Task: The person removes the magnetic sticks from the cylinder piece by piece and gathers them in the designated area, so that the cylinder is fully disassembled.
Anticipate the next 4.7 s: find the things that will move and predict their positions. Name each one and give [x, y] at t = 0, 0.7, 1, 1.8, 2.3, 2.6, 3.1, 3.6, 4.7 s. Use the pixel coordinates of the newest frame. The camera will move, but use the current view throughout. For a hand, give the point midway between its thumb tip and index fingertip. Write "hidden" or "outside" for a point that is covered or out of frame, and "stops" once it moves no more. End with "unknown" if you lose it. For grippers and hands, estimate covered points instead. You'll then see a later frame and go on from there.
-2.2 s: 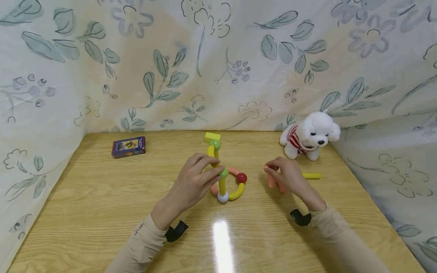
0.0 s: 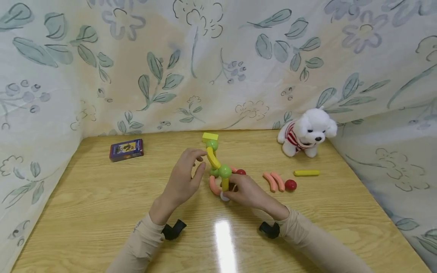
curved yellow magnetic stick: [213, 159] [213, 166] [213, 168] [222, 164] [223, 162] [223, 162] [223, 162] [222, 162] [229, 164]
green magnetic ball: [212, 145] [208, 153] [204, 156] [206, 162] [206, 161] [207, 161] [206, 161] [206, 161] hidden
left hand: [208, 160] [209, 165] [208, 169] [211, 172] [212, 173] [213, 173] [212, 174] [212, 162] [230, 168]
right hand: [225, 193] [227, 196] [230, 193] [237, 185] [238, 183] [238, 183] [238, 183] [238, 182] [239, 165]

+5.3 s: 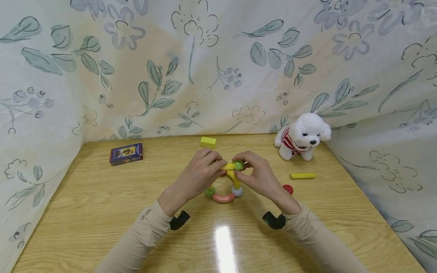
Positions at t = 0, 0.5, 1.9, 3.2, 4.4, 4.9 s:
curved yellow magnetic stick: [227, 166] hidden [215, 165] [209, 156] stops
green magnetic ball: hidden hidden [209, 159] [222, 152] stops
left hand: [227, 170] [226, 172] [209, 157] [220, 174] [212, 182] [212, 183]

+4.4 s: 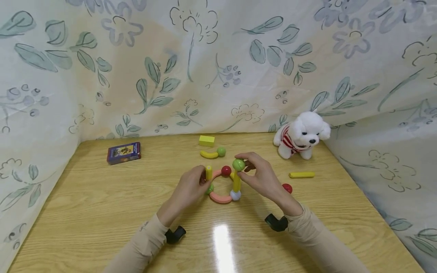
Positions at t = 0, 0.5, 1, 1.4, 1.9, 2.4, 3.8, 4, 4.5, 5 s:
curved yellow magnetic stick: [209, 155] [209, 155] [209, 155] [209, 155] [209, 155] [209, 155] [222, 150] [221, 149] [221, 153] [216, 153]
green magnetic ball: [221, 152] [221, 152] [221, 152] [221, 152] [221, 152] [220, 151] [234, 150] stops
right hand: [238, 165] [237, 166] [238, 174] [235, 172] [246, 164] [228, 156] [232, 148] [230, 145] [229, 151] [225, 148]

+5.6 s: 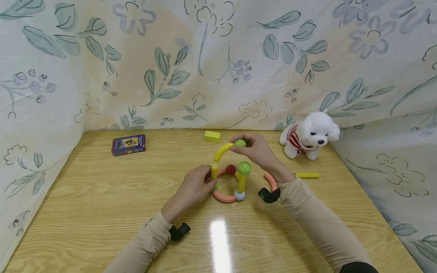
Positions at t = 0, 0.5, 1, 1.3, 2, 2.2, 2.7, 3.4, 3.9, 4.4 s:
curved yellow magnetic stick: [223, 149] [232, 140] [245, 141] [243, 142] [224, 147] [224, 148] [223, 152] [219, 152] [210, 154] [207, 157]
green magnetic ball: [240, 145] [244, 152] [244, 155] [233, 153] [217, 160] [216, 161] [215, 161] [215, 162] [214, 164] [217, 165]
right hand: [232, 146] [235, 145] [238, 140] [236, 140] [225, 144] [224, 145] [225, 149] [254, 170] [241, 191] [246, 183]

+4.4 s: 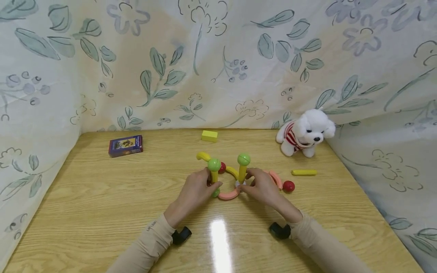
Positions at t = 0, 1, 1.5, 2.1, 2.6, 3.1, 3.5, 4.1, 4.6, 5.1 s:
curved yellow magnetic stick: [203, 156] [202, 159] [206, 158] [206, 159] [205, 159] [194, 152] [163, 167] [147, 181] stops
left hand: [219, 183] [218, 183] [198, 166] [205, 161] [204, 161] [195, 156] [162, 170] [143, 187] [182, 168] [222, 171]
right hand: [243, 182] [217, 169] [220, 168] [218, 169] [217, 169] [218, 170] [218, 170] stops

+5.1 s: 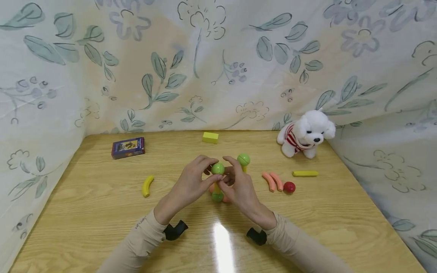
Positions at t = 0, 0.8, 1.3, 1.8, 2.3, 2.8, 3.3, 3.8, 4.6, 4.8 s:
green magnetic ball: [218, 169] [216, 169] [216, 168] [216, 168] [217, 167] [214, 156] [199, 151] [201, 145] [206, 147] [206, 147]
left hand: [221, 171] [219, 170] [220, 171] [220, 171] [221, 170] [217, 158] [201, 151] [201, 145] [201, 146] [201, 151]
right hand: [221, 170] [214, 184] [213, 182] [213, 181] [214, 180] [216, 183] stops

